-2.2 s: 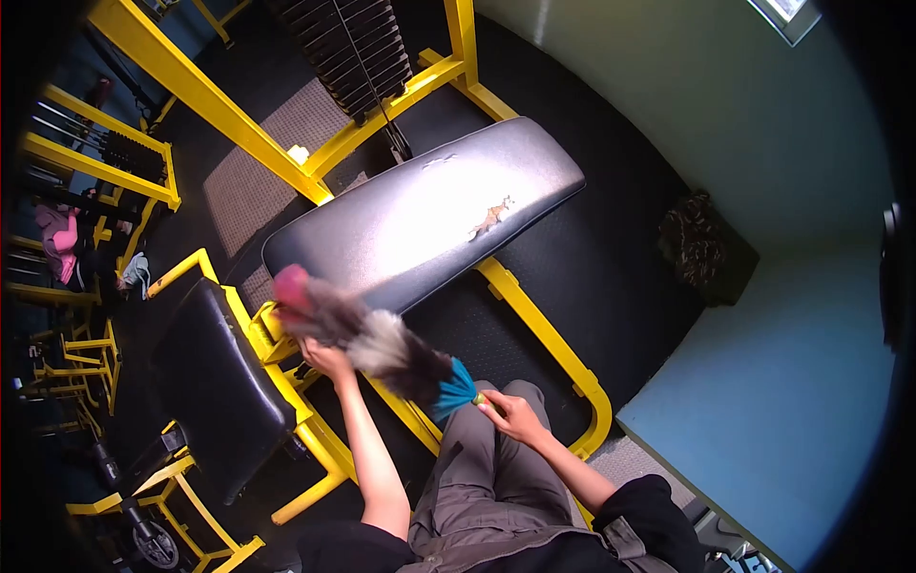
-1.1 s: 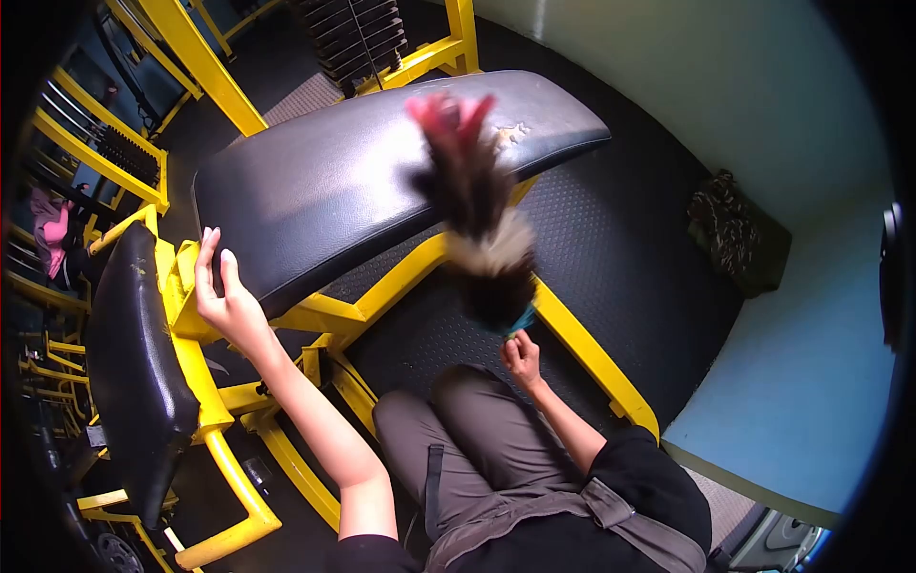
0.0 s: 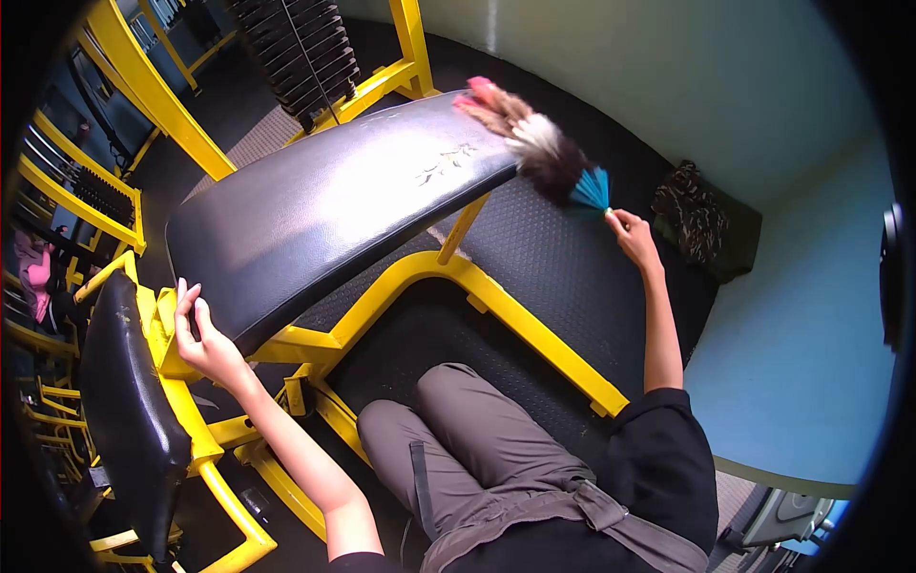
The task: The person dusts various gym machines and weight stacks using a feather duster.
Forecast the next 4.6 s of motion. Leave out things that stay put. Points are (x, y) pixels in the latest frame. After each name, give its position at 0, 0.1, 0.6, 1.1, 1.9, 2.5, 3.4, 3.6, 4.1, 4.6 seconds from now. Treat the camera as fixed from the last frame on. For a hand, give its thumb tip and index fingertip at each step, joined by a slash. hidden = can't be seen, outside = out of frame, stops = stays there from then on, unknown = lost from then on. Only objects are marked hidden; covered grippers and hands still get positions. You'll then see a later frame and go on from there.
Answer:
feather duster: (547, 152) (553, 135) (484, 105) (218, 250) (229, 289) (353, 338) (503, 213) (518, 226) (522, 264) (495, 286)
left hand: (194, 302)/(197, 286) (194, 302)/(197, 287) (193, 303)/(196, 290) (194, 302)/(171, 296) (150, 380)/(166, 312) (200, 330)/(186, 301) (203, 335)/(204, 304) stops
right hand: (607, 216)/(609, 217) (600, 185)/(604, 191) (558, 137)/(567, 147) (337, 207)/(358, 190) (382, 199)/(373, 172) (516, 224)/(512, 188) (587, 222)/(593, 214) (588, 267)/(592, 263) (562, 334)/(565, 329) (544, 346)/(546, 343)

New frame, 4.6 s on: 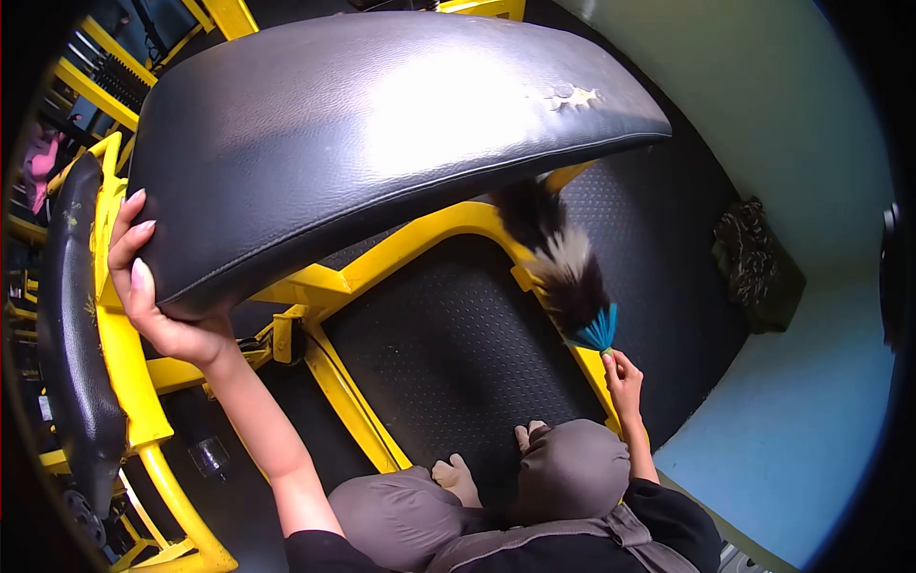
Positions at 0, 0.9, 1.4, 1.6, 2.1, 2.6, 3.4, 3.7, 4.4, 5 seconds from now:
feather duster: (567, 269) (363, 353) (378, 332) (393, 320) (483, 275) (469, 263) (637, 307) (571, 243) (680, 233) (628, 199)
left hand: (133, 275)/(142, 215) (235, 284)/(235, 274) (220, 273)/(213, 265) (223, 268)/(207, 263) (212, 267)/(203, 259) (212, 270)/(202, 261) (250, 294)/(225, 291) (474, 191)/(464, 138) (487, 136)/(498, 103) (467, 159)/(506, 102)
right hand: (606, 357)/(606, 353) (431, 421)/(431, 432) (446, 398)/(449, 405) (460, 380)/(466, 385) (517, 347)/(519, 347) (516, 327)/(520, 331) (618, 404)/(614, 408) (640, 364)/(640, 366) (654, 357)/(646, 364) (653, 318)/(646, 323)

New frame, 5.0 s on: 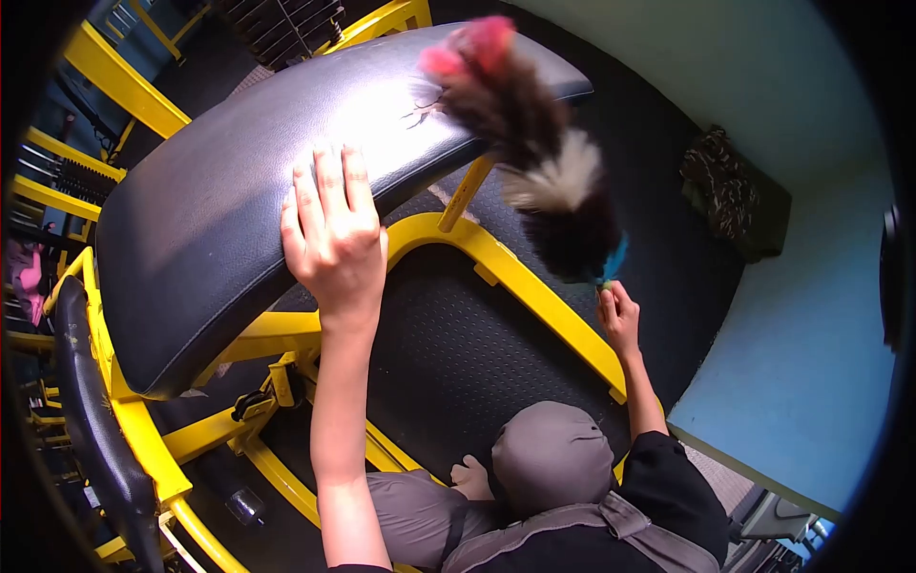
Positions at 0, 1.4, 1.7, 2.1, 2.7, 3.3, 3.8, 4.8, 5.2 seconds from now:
feather duster: (551, 175) (400, 22) (512, 73) (250, 65) outside outside outside outside outside
left hand: (338, 209)/(344, 149) (369, 189)/(314, 92) (371, 187)/(312, 89) (102, 222)/(80, 214) (105, 183)/(85, 217) (105, 175)/(84, 178) (110, 174)/(94, 182) (383, 36)/(353, 42) (396, 29)/(357, 34)
right hand: (608, 289)/(603, 296) (560, 71)/(571, 115) (619, 190)/(618, 226) (418, 42)/(470, 102) outside outside outside outside outside

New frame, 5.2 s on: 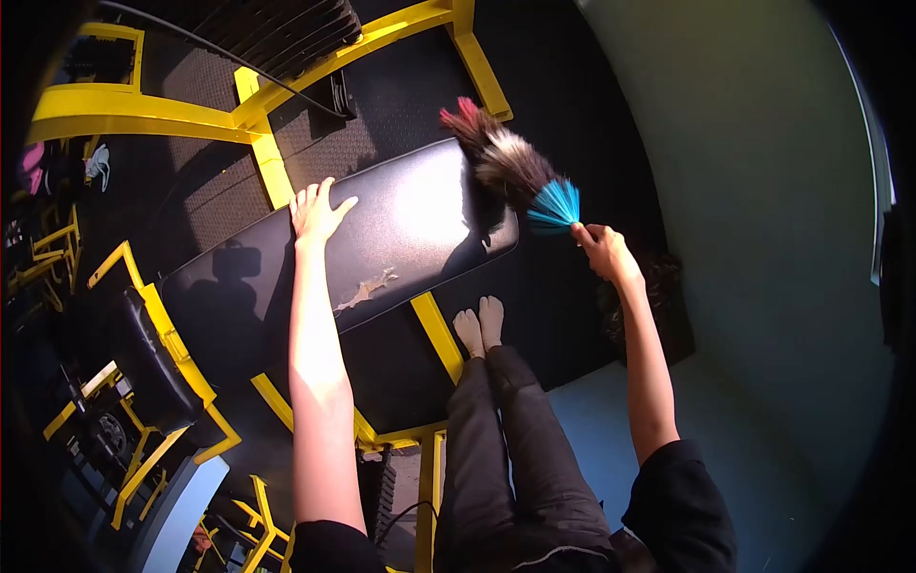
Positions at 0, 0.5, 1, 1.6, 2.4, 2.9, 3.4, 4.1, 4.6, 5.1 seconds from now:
feather duster: (515, 169) (554, 252) (467, 292) (479, 248) hidden hidden hidden hidden hidden hidden
left hand: (353, 200)/(328, 177) (392, 229)/(368, 185) (388, 278)/(354, 249) (377, 290)/(337, 283) unknown
right hand: (573, 221)/(583, 236) (578, 306)/(581, 325) (514, 388)/(518, 397) (577, 323)/(582, 330) unknown

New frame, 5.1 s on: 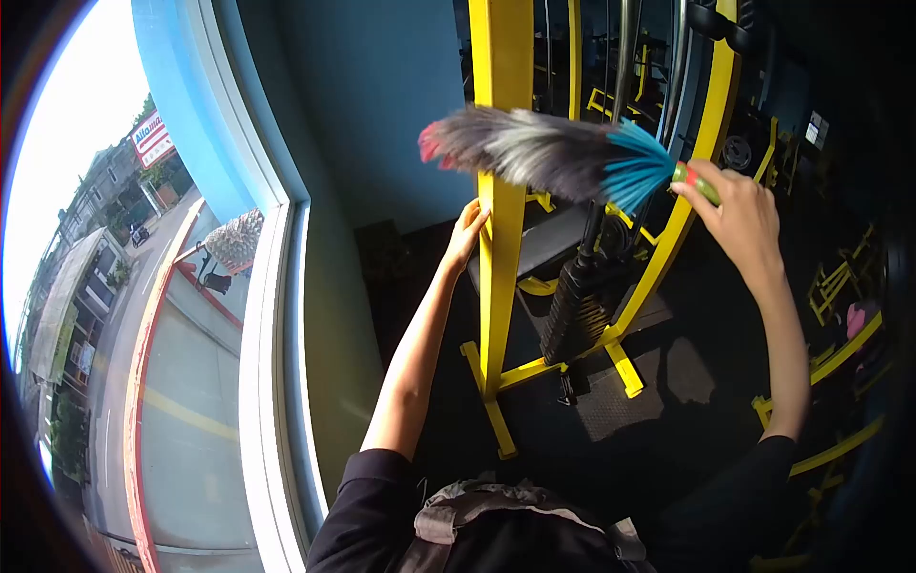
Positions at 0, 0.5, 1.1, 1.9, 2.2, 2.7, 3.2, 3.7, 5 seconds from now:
feather duster: (551, 155) (555, 121) outside outside hidden outside hidden hidden (493, 241)
left hand: (488, 210)/(482, 201) (505, 219)/(485, 198) stops
right hand: (682, 187)/(695, 165) (696, 78)/(717, 47) outside unknown

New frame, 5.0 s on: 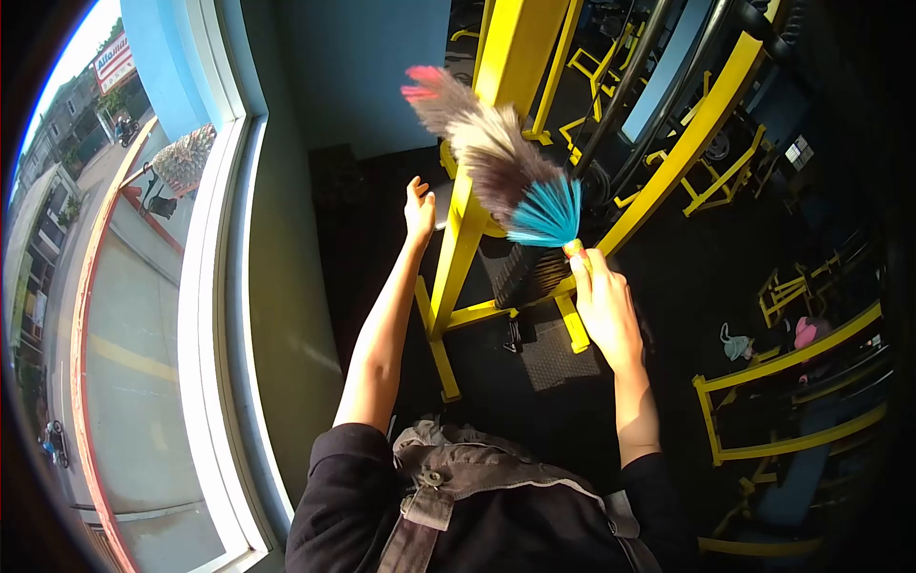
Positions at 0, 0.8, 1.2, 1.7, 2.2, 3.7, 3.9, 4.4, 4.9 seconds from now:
feather duster: (498, 160) (471, 249) (443, 309) (445, 315) (448, 306) (464, 318) (476, 287) (498, 289) (552, 279)
left hand: (432, 193)/(423, 177) (483, 196)/(462, 158) (485, 197)/(463, 158) (487, 196)/(465, 156) (465, 265)/(452, 240) (440, 278)/(442, 260) (439, 246)/(443, 236) (448, 229)/(451, 227) (448, 178)/(462, 178)
right hand: (575, 262)/(581, 268) (493, 331)/(494, 335) (462, 347)/(466, 359) (469, 355)/(469, 362) (468, 355)/(467, 360) (492, 330)/(499, 333) (519, 286)/(528, 288) (545, 286)/(553, 286) (611, 281)/(617, 276)

